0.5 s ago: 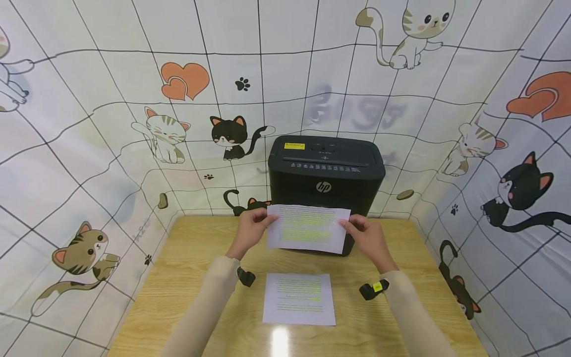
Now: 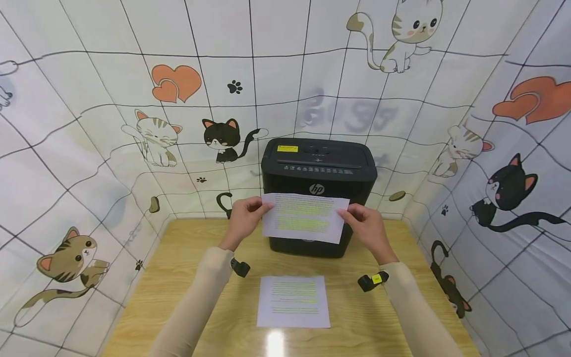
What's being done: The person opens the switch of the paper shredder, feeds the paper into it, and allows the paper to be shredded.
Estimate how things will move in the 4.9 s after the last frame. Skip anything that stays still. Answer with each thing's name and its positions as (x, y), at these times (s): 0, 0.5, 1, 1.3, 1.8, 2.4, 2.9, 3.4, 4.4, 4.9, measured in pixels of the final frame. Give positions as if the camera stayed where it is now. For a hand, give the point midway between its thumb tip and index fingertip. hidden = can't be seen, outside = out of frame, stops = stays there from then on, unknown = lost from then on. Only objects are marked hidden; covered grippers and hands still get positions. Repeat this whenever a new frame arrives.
white printed sheet with yellow highlighting: (304, 217) (306, 203) (311, 183) (312, 173) (317, 153) (322, 139) (321, 139) (319, 145) (319, 154) (319, 157)
left hand: (275, 208) (277, 191) (280, 170) (280, 160) (284, 142) (291, 127) (293, 126) (292, 133) (291, 144) (292, 149)
right hand: (343, 213) (347, 198) (352, 178) (355, 167) (360, 146) (365, 129) (362, 130) (359, 136) (358, 148) (356, 155)

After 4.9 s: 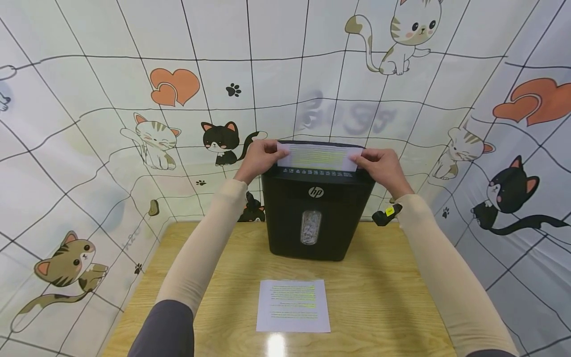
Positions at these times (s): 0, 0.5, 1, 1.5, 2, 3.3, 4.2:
left hand: (291, 151) (295, 151) (292, 144) (282, 151) (262, 165) (254, 243) (270, 284)
right hand: (355, 157) (353, 154) (350, 153) (356, 158) (368, 172) (361, 230) (332, 274)

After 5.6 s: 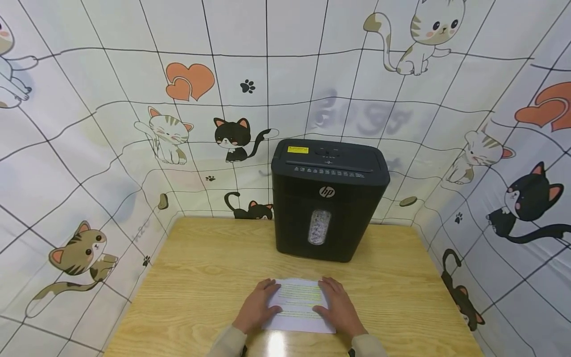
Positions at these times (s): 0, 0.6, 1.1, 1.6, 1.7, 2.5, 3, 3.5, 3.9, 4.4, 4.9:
white printed sheet with yellow highlighting: (299, 304) (299, 305) (300, 303) (300, 300) (300, 298) (303, 281) (305, 270) (307, 257) (307, 243) (310, 228) (317, 210)
left hand: (283, 297) (281, 306) (281, 302) (280, 286) (280, 284) (279, 267) (280, 256) (281, 243) (281, 230) (283, 214) (288, 195)
right hand: (320, 295) (321, 293) (326, 292) (330, 293) (331, 290) (337, 271) (340, 261) (342, 248) (343, 235) (348, 220) (356, 203)

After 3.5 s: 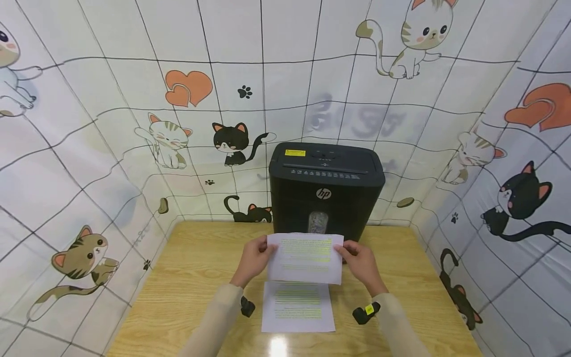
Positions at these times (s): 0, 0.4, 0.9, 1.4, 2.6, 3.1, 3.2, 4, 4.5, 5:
white printed sheet with yellow highlighting: (305, 258) (305, 244) (307, 229) (313, 211) (321, 163) (325, 149) (326, 147) (327, 146) (327, 152) (327, 156)
left hand: (280, 245) (279, 232) (281, 217) (285, 197) (288, 149) (293, 136) (294, 134) (299, 133) (298, 140) (299, 145)
right hand: (340, 249) (341, 236) (345, 221) (352, 204) (365, 156) (370, 141) (371, 139) (370, 139) (367, 147) (366, 152)

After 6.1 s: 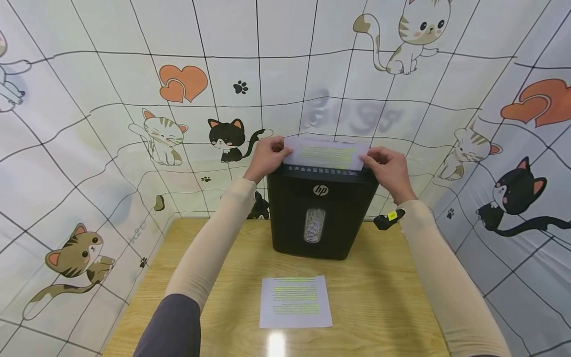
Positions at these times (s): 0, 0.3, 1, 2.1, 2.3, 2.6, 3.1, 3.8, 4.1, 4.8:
left hand: (296, 149) (294, 150) (298, 152) (278, 161) (271, 170) (267, 189) (263, 219) (263, 251) (267, 266) (279, 287)
right hand: (365, 155) (361, 158) (355, 161) (365, 169) unknown

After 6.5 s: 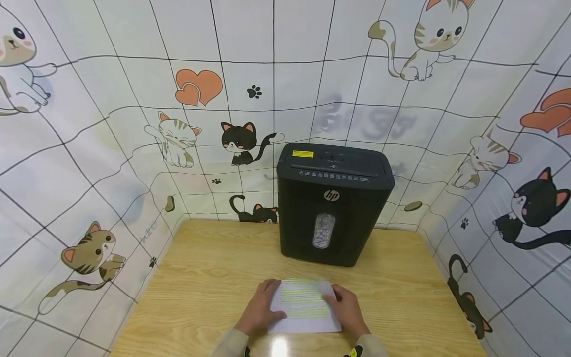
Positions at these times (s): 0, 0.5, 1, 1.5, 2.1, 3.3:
white printed sheet with yellow highlighting: (303, 305) (302, 304) (302, 295) (304, 289) (304, 278) (311, 237)
left hand: (286, 297) (279, 291) (277, 286) (279, 280) (278, 268) (283, 227)
right hand: (327, 294) (328, 292) (329, 288) (335, 282) (338, 273) (347, 235)

